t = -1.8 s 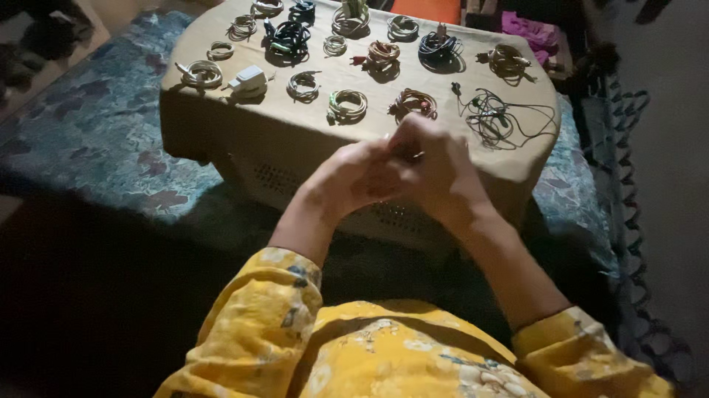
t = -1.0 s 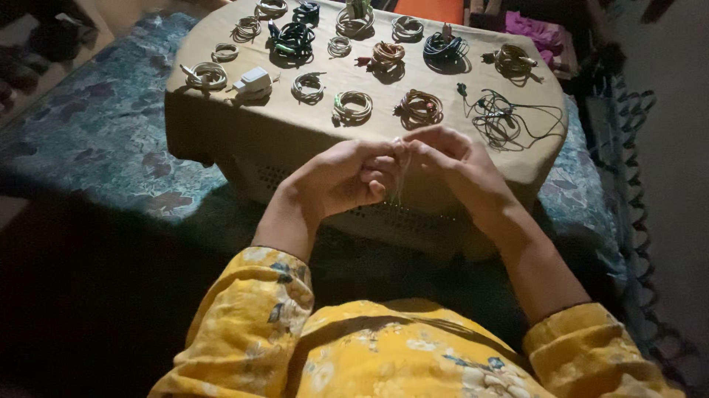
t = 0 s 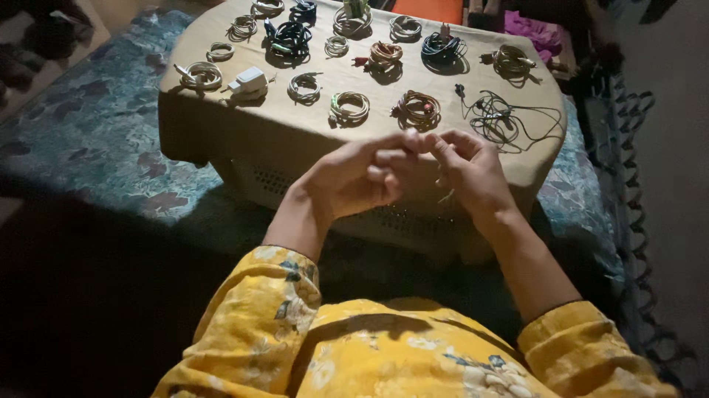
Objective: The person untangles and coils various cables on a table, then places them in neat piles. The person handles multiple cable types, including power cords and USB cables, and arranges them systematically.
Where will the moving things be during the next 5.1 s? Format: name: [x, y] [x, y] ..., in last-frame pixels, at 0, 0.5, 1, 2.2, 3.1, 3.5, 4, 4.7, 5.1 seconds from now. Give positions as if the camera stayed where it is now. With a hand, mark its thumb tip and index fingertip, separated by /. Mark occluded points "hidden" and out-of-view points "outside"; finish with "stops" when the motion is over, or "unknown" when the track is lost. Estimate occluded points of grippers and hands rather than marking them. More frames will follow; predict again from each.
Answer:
thin grey-white cable: [430, 157] [377, 172] [403, 181] [418, 176] [384, 171] [405, 186] [403, 185] [376, 172] [414, 171]
left hand: [400, 133]/[410, 145] [283, 113]/[298, 113] [393, 164]/[400, 179] [407, 171]/[432, 186] [366, 123]/[386, 107] [419, 165]/[426, 185] [381, 152]/[388, 167] [326, 109]/[354, 105] [399, 171]/[414, 194]
right hand: [428, 139]/[422, 145] [405, 186]/[405, 191] [414, 169]/[410, 165] [432, 155]/[426, 143] [408, 183]/[405, 180] [417, 187]/[427, 175] [423, 168]/[422, 171] [397, 198]/[389, 213] [452, 143]/[446, 143]

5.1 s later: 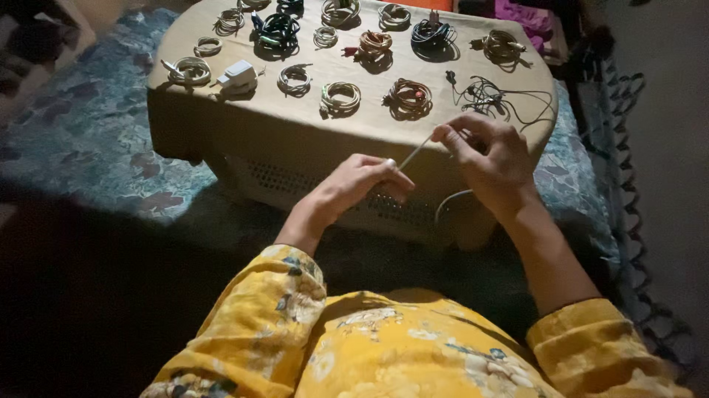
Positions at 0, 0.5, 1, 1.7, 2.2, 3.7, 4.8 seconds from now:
thin grey-white cable: [408, 160] [398, 152] [402, 134] [503, 85] [492, 97] [494, 58] [460, 71]
left hand: [393, 162]/[409, 184] [370, 114]/[410, 103] [390, 91]/[418, 76] [476, 37]/[513, 36] [489, 68]/[495, 82] [468, 38]/[476, 43] [439, 50]/[448, 59]
right hand: [444, 131]/[439, 131] [431, 159]/[417, 158] [421, 159]/[418, 183] [526, 59]/[510, 72] [500, 85]/[489, 104] [525, 48]/[501, 62] [535, 47]/[518, 53]

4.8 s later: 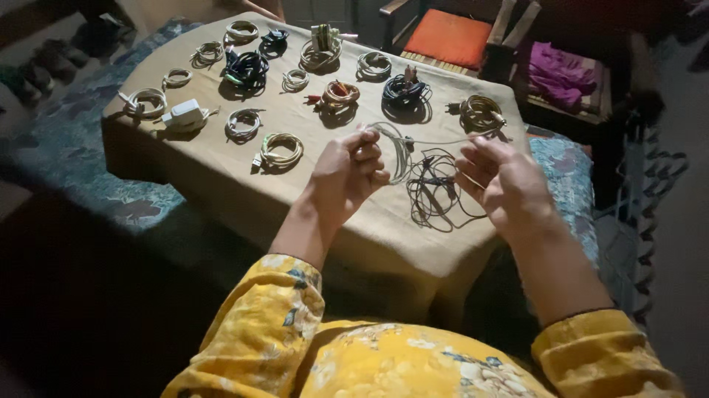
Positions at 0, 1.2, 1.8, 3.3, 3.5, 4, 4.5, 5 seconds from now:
thin grey-white cable: [390, 150] [397, 135] [384, 145] [404, 146] [413, 152] [451, 139] [481, 133] [483, 151]
left hand: [366, 125]/[369, 138] [363, 112]/[371, 127] [357, 128]/[362, 136] [373, 137]/[388, 145] [380, 142]/[397, 144] [404, 136]/[421, 147] [453, 125]/[475, 140] [465, 131]/[473, 150]
right hand: [483, 136]/[470, 135] [418, 147]/[421, 131] [409, 170]/[414, 147] [425, 165]/[417, 159] [435, 165]/[428, 162] [475, 152]/[464, 148] [500, 142]/[492, 142] [495, 154]/[493, 155]

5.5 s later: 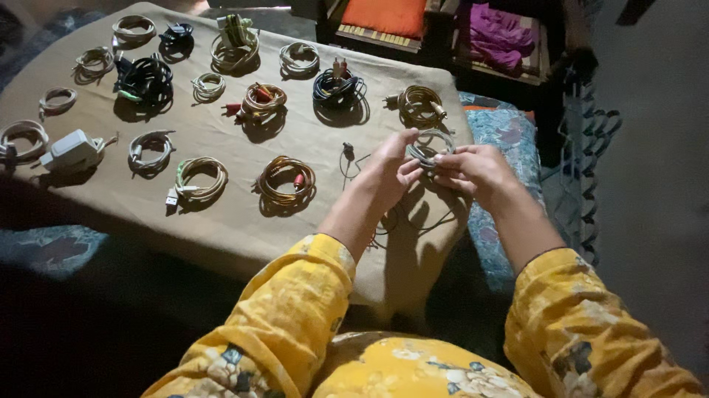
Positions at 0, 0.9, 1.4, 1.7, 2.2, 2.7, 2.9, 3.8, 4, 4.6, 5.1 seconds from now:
thin grey-white cable: [431, 148] [431, 173] stops
black wired earphones: [390, 208] [391, 211] [356, 237] [326, 261] [287, 309] [252, 292] [264, 291] [198, 274] [214, 259] [197, 318] [266, 291]
left hand: [414, 129]/[418, 135] [374, 219]/[368, 197] [261, 187]/[286, 184] [235, 224]/[253, 218] [263, 337]/[298, 310] outside/[25, 216] [51, 225]/[85, 194] [62, 252]/[81, 265] [26, 227]/[64, 227] [172, 317]/[224, 302] [187, 264]/[125, 230]
right hand: [437, 157]/[440, 159] [408, 216]/[409, 212] [502, 226]/[479, 226] [484, 281]/[459, 276] [317, 366]/[310, 346] [340, 373]/[333, 349] [340, 348]/[340, 320] [344, 348]/[344, 315] [386, 335]/[388, 311] [182, 358]/[217, 305] [236, 345]/[253, 324]

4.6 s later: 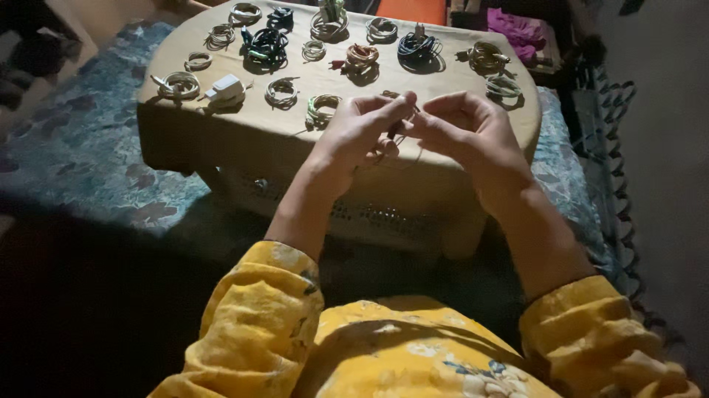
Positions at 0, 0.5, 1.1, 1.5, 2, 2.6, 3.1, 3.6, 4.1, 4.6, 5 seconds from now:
black wired earphones: [403, 122] [412, 144] [416, 153] [414, 128] [411, 135] [411, 140] [410, 142] [401, 155] [401, 150] [405, 142] [391, 140]
left hand: [410, 99]/[414, 119] [331, 155]/[291, 127] [411, 131]/[413, 139] [407, 128]/[404, 127] [409, 126]/[406, 117] [412, 126]/[407, 118] [414, 151]/[401, 134] [389, 129]/[391, 144] [384, 127]/[390, 140] [384, 130]/[389, 144] [348, 117]/[354, 128]
right hand: [422, 114]/[422, 106] [439, 124]/[436, 127] [430, 132]/[423, 132] [423, 133]/[427, 127] [421, 132]/[425, 124] [418, 132]/[420, 123] [424, 137]/[413, 145] [407, 162]/[397, 148] [416, 142]/[403, 142] [422, 147]/[422, 142] [438, 166]/[438, 152]

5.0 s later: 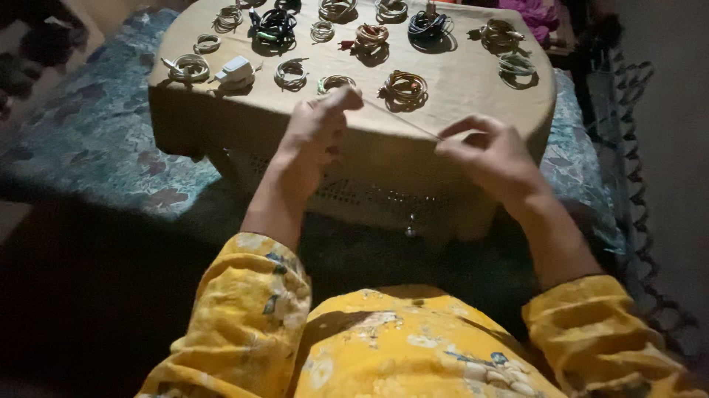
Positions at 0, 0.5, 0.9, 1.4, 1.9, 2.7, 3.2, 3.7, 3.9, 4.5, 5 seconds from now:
black wired earphones: [399, 119] [404, 116] [412, 111] [396, 136] [404, 138] [444, 97] [437, 52] [446, 69] [475, 46] [467, 38] [440, 39]
left hand: [354, 96]/[361, 108] [350, 99]/[339, 100] [316, 93]/[307, 95] [379, 107]/[371, 111] [400, 136]/[385, 117] [365, 109]/[364, 127] [319, 46]/[318, 41] [315, 32]/[318, 19] [395, 24]/[399, 23] outside outside
right hand: [448, 146]/[447, 132] [466, 128]/[464, 147] [500, 130]/[489, 141] [420, 150]/[413, 154] [406, 132]/[409, 139] [539, 74]/[537, 88] [548, 57]/[541, 68] [514, 62]/[512, 75] [522, 26]/[513, 39] [490, 22]/[478, 31] [455, 74]/[452, 79]

